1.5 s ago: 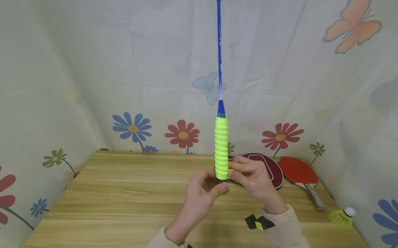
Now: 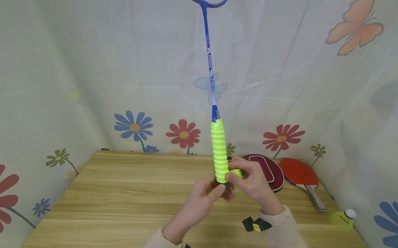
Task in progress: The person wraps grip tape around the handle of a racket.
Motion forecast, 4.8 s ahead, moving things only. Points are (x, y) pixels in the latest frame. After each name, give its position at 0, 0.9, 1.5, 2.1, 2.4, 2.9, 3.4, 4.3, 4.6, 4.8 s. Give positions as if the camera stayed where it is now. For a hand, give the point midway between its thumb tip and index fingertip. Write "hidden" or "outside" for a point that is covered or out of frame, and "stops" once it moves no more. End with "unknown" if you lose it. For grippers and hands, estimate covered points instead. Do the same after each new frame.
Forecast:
blue badminton racket: (214, 101) (215, 98) (218, 97) (210, 98) (210, 98) (214, 100) (221, 98) (217, 95) stops
left hand: (225, 181) (220, 178) stops
right hand: (219, 171) (217, 169) (217, 168) (216, 168) (216, 167) (214, 167) (216, 169) (217, 166) stops

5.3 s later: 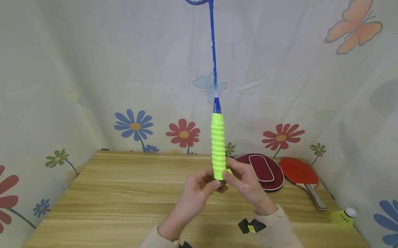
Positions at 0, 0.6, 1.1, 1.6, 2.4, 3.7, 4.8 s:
blue badminton racket: (216, 94) (217, 94) (214, 94) (209, 96) (206, 98) (204, 103) (209, 104)
neon green grip tape: (219, 151) (218, 150) (217, 150) (217, 152) (214, 153) (206, 156) (208, 161)
left hand: (218, 176) (217, 175) (217, 175) (221, 177) (215, 152) (209, 149) (208, 147)
right hand: (214, 167) (213, 167) (214, 165) (215, 168) (214, 172) (205, 177) (206, 181)

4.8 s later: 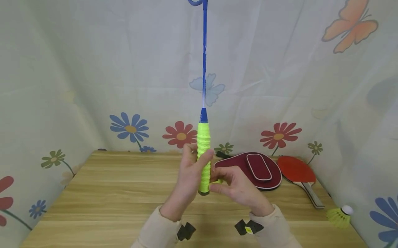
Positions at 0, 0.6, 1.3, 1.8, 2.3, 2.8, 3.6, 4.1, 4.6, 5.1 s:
blue badminton racket: (204, 104) (200, 105) (196, 105) (189, 107) (189, 106) (190, 107) (197, 111) (203, 117) (208, 129) (190, 161)
neon green grip tape: (204, 161) (203, 160) (201, 160) (198, 164) (199, 163) (199, 167) (202, 174) (216, 173) (229, 182) (246, 179)
left hand: (203, 147) (202, 148) (196, 143) (196, 144) (197, 144) (197, 143) (202, 153) (213, 155) (225, 167) (230, 193)
right hand: (202, 181) (203, 181) (205, 183) (205, 185) (204, 183) (202, 189) (204, 192) (218, 156) (216, 164) (225, 173)

